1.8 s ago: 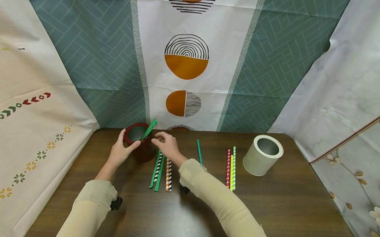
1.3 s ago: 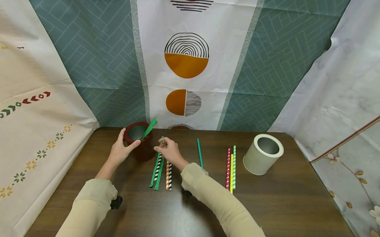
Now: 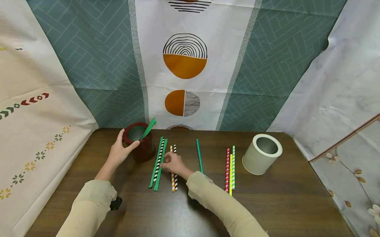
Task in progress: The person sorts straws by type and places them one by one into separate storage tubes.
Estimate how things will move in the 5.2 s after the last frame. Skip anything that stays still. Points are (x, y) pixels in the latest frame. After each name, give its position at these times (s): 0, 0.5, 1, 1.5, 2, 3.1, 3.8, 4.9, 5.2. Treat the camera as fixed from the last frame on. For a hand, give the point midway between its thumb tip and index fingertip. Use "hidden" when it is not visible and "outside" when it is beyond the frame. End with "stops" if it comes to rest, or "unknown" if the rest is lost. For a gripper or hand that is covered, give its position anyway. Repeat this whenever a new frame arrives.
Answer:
green wrapped straw: (161, 165) (161, 165) (161, 165) (161, 165) (163, 166) (169, 168) (171, 166) (173, 139) (170, 131)
orange and white striped straw: (172, 169) (177, 168) (180, 159) stops
black and white striped straw: (176, 168) (181, 167) (192, 166) stops
right hand: (160, 161) (162, 160) (158, 160) (157, 162) (159, 164) (166, 167) (168, 165) (171, 141) (167, 135)

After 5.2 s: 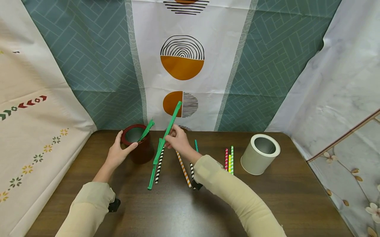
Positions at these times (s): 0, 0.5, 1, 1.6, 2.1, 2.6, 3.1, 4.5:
green wrapped straw: (168, 132) (163, 122) (162, 117) (152, 121) (144, 132) stops
right hand: (165, 136) (159, 124) (158, 118) (150, 122) (146, 131) (151, 138) (151, 150) (152, 160)

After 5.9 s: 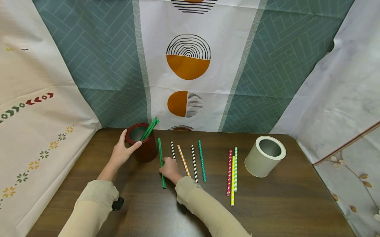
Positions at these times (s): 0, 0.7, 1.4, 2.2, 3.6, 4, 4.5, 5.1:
green wrapped straw: (161, 163) (164, 160) (166, 133) (163, 115) (150, 129) hidden hidden hidden
right hand: (159, 167) (162, 165) (161, 143) (156, 122) (153, 135) (161, 139) (179, 142) (198, 145)

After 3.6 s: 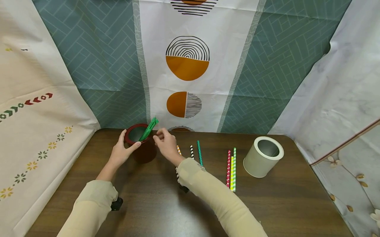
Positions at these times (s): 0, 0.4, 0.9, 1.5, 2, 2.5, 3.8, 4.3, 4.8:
right hand: (153, 136) (160, 140) (178, 142) (197, 145) (217, 144) (243, 138) (277, 150) stops

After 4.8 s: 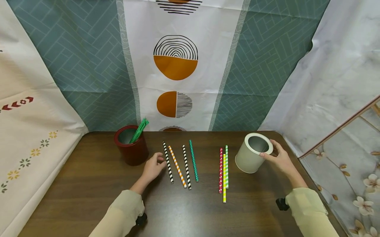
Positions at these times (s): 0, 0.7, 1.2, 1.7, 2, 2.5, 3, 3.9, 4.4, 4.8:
black and white striped straw: (168, 162) (168, 162) (168, 162) (167, 164) (166, 165) (171, 157) (184, 144) (213, 126) (223, 121) (235, 125)
left hand: (162, 159) (165, 154) (165, 157) (165, 157) (165, 158) (170, 149) (181, 139) (210, 121) (221, 118) (231, 121)

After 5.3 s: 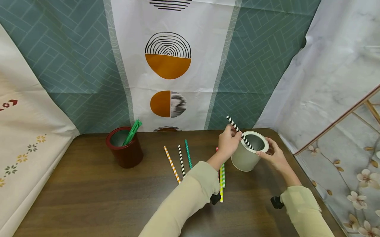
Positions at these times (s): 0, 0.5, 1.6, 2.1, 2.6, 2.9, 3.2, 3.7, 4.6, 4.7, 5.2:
orange and white striped straw: (173, 167) (173, 167) (173, 167) (173, 167) (173, 167) (173, 167) (173, 167) (168, 168) (163, 174) (162, 174) (169, 174)
left hand: (238, 130) (243, 137) (215, 143) (196, 146) (179, 148) (172, 150) (167, 153) (168, 156) (165, 158) (165, 158) (173, 153)

